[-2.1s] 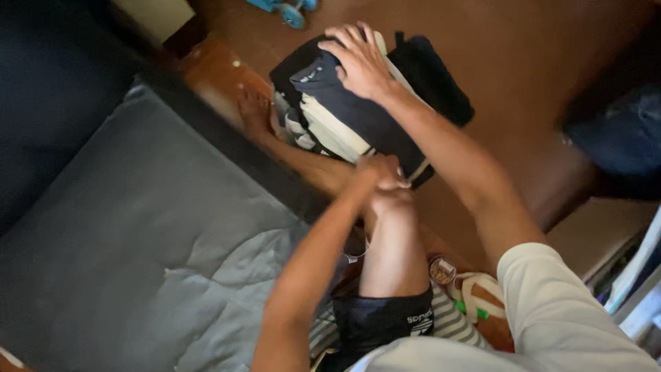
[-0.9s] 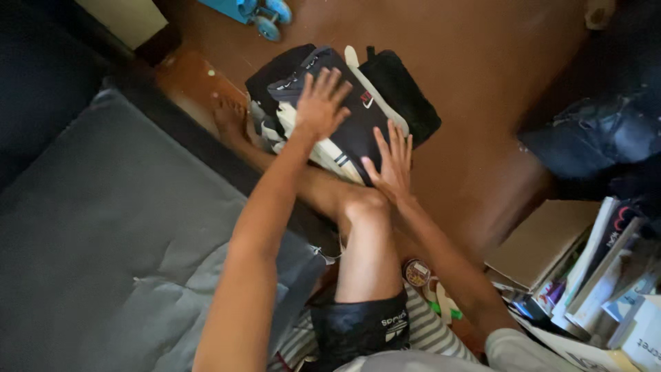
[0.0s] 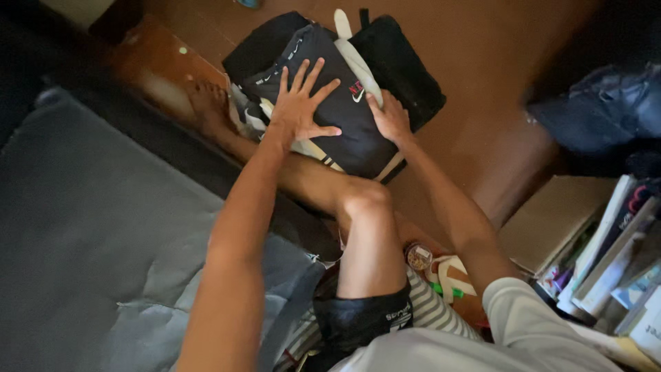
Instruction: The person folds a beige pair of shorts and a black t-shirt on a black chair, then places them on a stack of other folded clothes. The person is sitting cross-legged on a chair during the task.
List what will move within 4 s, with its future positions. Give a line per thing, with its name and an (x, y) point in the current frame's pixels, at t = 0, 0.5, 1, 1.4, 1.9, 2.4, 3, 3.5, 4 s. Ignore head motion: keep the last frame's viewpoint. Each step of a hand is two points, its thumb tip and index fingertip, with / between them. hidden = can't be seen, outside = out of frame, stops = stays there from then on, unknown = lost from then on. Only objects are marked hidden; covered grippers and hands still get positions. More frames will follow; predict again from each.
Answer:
left hand: (339, 135)/(339, 80) (326, 146)/(340, 85) (303, 144)/(329, 83) (294, 140)/(293, 101) (129, 285)/(94, 283) outside outside outside outside
right hand: (369, 97)/(378, 94) (350, 146)/(362, 106) (336, 160)/(346, 118) (322, 148)/(328, 114) (156, 282)/(128, 259) outside outside outside outside

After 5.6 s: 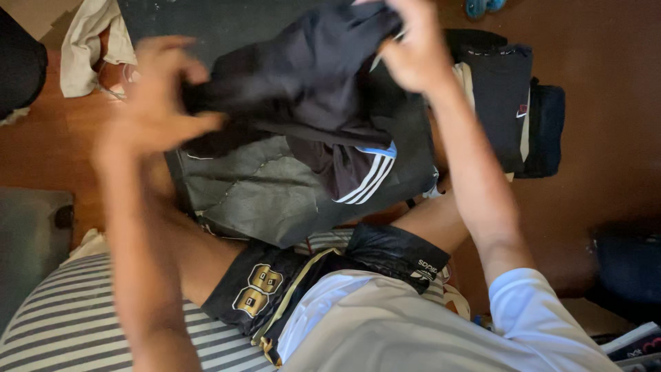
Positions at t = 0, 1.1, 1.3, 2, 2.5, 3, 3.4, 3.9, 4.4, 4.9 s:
black t-shirt with blue trim and white stripes: (305, 93) outside outside (321, 183) (284, 76) (285, 78) (280, 93) (290, 111) (285, 117) (290, 97)
left hand: (212, 122)/(192, 69) outside outside (179, 223)/(185, 194) (178, 63)/(149, 21) (207, 158)/(170, 146) (175, 185)/(138, 162) (121, 191)/(122, 189) (178, 60)/(155, 27) (154, 17)/outside
right hand: (353, 43)/(351, 17) outside outside (459, 169)/(439, 149) (375, 28)/outside (371, 149)/(400, 119) (413, 166)/(426, 132) (442, 172)/(445, 158) (355, 14)/outside outside

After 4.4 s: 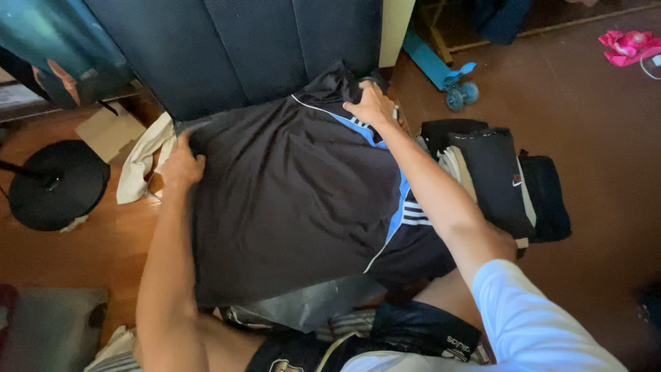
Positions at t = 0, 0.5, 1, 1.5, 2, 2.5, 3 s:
black t-shirt with blue trim and white stripes: (294, 191) (298, 173) (289, 185) (289, 185) (283, 182) (291, 192) (291, 206)
left hand: (200, 153)/(183, 130) (182, 123)/(164, 105) (248, 187)/(242, 178) (216, 300)/(204, 270) (204, 291)/(196, 281) (179, 301)/(182, 286) (193, 323)/(185, 302)
right hand: (349, 102)/(364, 83) (364, 47)/(375, 21) (342, 144)/(341, 141) (398, 237)/(434, 210) (408, 259)/(431, 249) (407, 283)/(407, 272) (468, 282)/(456, 268)

